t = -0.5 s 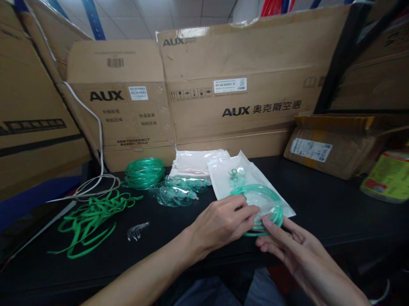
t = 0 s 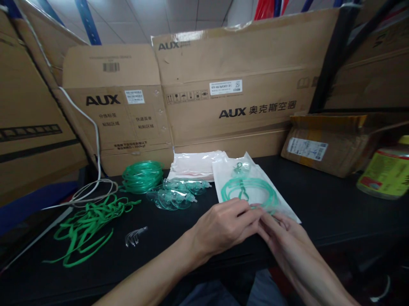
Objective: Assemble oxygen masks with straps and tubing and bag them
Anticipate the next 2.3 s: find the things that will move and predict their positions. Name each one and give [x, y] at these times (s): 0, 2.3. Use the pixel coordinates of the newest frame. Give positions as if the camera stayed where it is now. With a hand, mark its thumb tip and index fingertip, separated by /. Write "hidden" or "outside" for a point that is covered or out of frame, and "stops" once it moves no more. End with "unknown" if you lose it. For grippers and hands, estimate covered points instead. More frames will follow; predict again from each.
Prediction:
white and clear packaging bag: [251, 190] [281, 181]
coil of green tubing: [250, 195] [274, 184]
left hand: [262, 222]/[262, 214] [288, 218]/[271, 204]
right hand: [254, 212]/[259, 213] [284, 174]/[283, 183]

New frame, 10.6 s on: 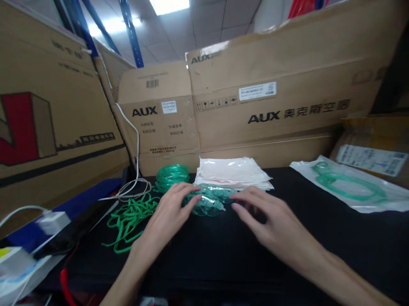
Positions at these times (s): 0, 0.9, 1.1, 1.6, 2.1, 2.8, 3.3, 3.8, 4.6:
clear green oxygen mask: [210, 206] [218, 205] [232, 226] [241, 237] [244, 235] [236, 242] [241, 245] [238, 247] [241, 214]
small metal nose clip: hidden hidden hidden hidden hidden [214, 240] [221, 240] [221, 241] [230, 206]
left hand: [202, 197]/[205, 193] [195, 200]/[199, 195] [185, 208]/[189, 203] [182, 225]/[180, 229] [208, 228]/[207, 233] [210, 236]/[212, 244] [223, 246]/[221, 233] [220, 242]/[218, 237] [233, 207]/[230, 215]
right hand: [230, 206]/[224, 200] [218, 210]/[216, 199] [233, 230]/[230, 218] [243, 244]/[238, 230] [246, 241]/[240, 228] [237, 251]/[232, 227] [239, 251]/[232, 231] [240, 259]/[230, 231] [247, 217]/[239, 202]

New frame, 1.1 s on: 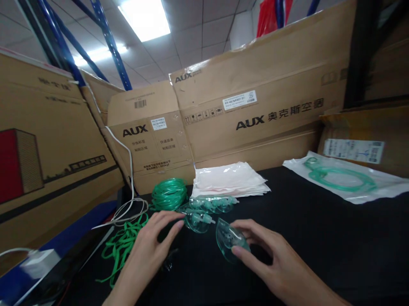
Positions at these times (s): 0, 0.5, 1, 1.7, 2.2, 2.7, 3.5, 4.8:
clear green oxygen mask: [230, 240] [241, 251] [243, 248] [237, 256] [241, 260] [239, 263] [237, 226] [239, 236]
small metal nose clip: hidden hidden hidden [214, 258] [222, 257] [222, 257] [226, 218] [232, 227]
left hand: [182, 226]/[186, 220] [180, 245]/[179, 250] [208, 245]/[207, 250] [210, 254]/[213, 262] [224, 263]/[221, 249] [221, 260]/[219, 253] [229, 220]/[228, 227] [231, 232]/[230, 231]
right hand: [232, 244]/[228, 231] [243, 258]/[237, 243] [245, 255]/[238, 241] [239, 266]/[231, 240] [240, 267]/[231, 245] [241, 276]/[229, 246] [242, 228]/[235, 213] [237, 231]/[229, 229]

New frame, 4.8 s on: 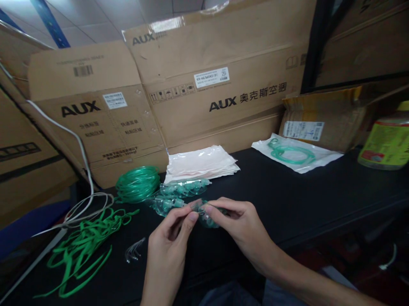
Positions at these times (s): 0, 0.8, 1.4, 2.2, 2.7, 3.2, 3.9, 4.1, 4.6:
clear green oxygen mask: [206, 215] [204, 216] [206, 217] [216, 232] [197, 227] [195, 224] [182, 219] stops
small metal nose clip: [199, 208] [200, 209] [201, 211] [213, 238] [198, 215] [195, 216] [185, 211] stops
left hand: [198, 213]/[199, 212] [196, 214]/[195, 219] [199, 214]/[197, 220] [204, 224]/[208, 223] [188, 221]/[188, 222] [188, 224]/[187, 231] [181, 218]/[174, 218] [180, 218]/[178, 214] [181, 220]/[181, 221]
right hand: [204, 211]/[197, 211] [204, 216]/[198, 217] [207, 214]/[198, 218] [208, 203]/[206, 214] [206, 244]/[199, 208] [206, 238]/[191, 213] [194, 222]/[184, 203] [193, 226]/[185, 210] [193, 228]/[179, 213]

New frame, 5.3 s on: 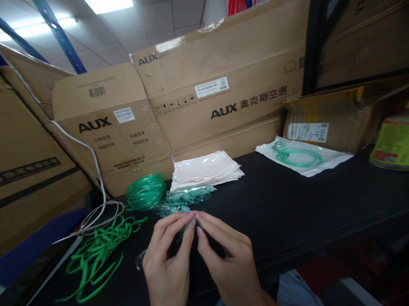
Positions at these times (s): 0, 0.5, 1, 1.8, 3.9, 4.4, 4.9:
clear green oxygen mask: [190, 228] [192, 230] [194, 233] [210, 239] [212, 235] [215, 230] [240, 195]
left hand: [191, 225]/[194, 217] [195, 226]/[198, 217] [196, 226]/[201, 220] [110, 283]/[106, 263] unknown
right hand: [205, 230]/[190, 218] [202, 227]/[196, 230] [200, 228]/[197, 230] [206, 220]/[212, 224] [209, 215]/[214, 221] [215, 208]/[219, 215] [241, 181]/[243, 185]

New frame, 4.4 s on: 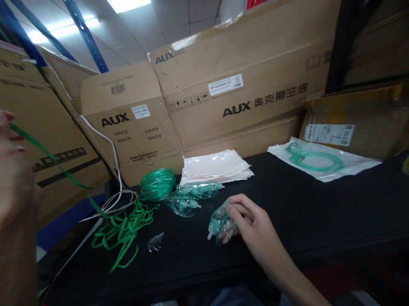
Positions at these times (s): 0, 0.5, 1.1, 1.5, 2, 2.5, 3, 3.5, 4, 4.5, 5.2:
clear green oxygen mask: [222, 224] [249, 194] [248, 190] [250, 208] [250, 213] [249, 215] [249, 215] [247, 211] [242, 216] stops
green elastic strap: hidden [149, 158] [234, 220] [233, 225] [237, 233] [238, 234] [238, 235] [238, 233] [237, 233] [234, 226] [233, 233]
right hand: [223, 203]/[227, 211] [251, 180]/[252, 184] [243, 175]/[243, 170] [247, 200]/[247, 199] [243, 205]/[244, 203] [242, 206]/[242, 204] [243, 206]/[242, 205] [247, 206]/[238, 201] [245, 215]/[236, 209] [245, 215]/[242, 216] [246, 219]/[243, 222]

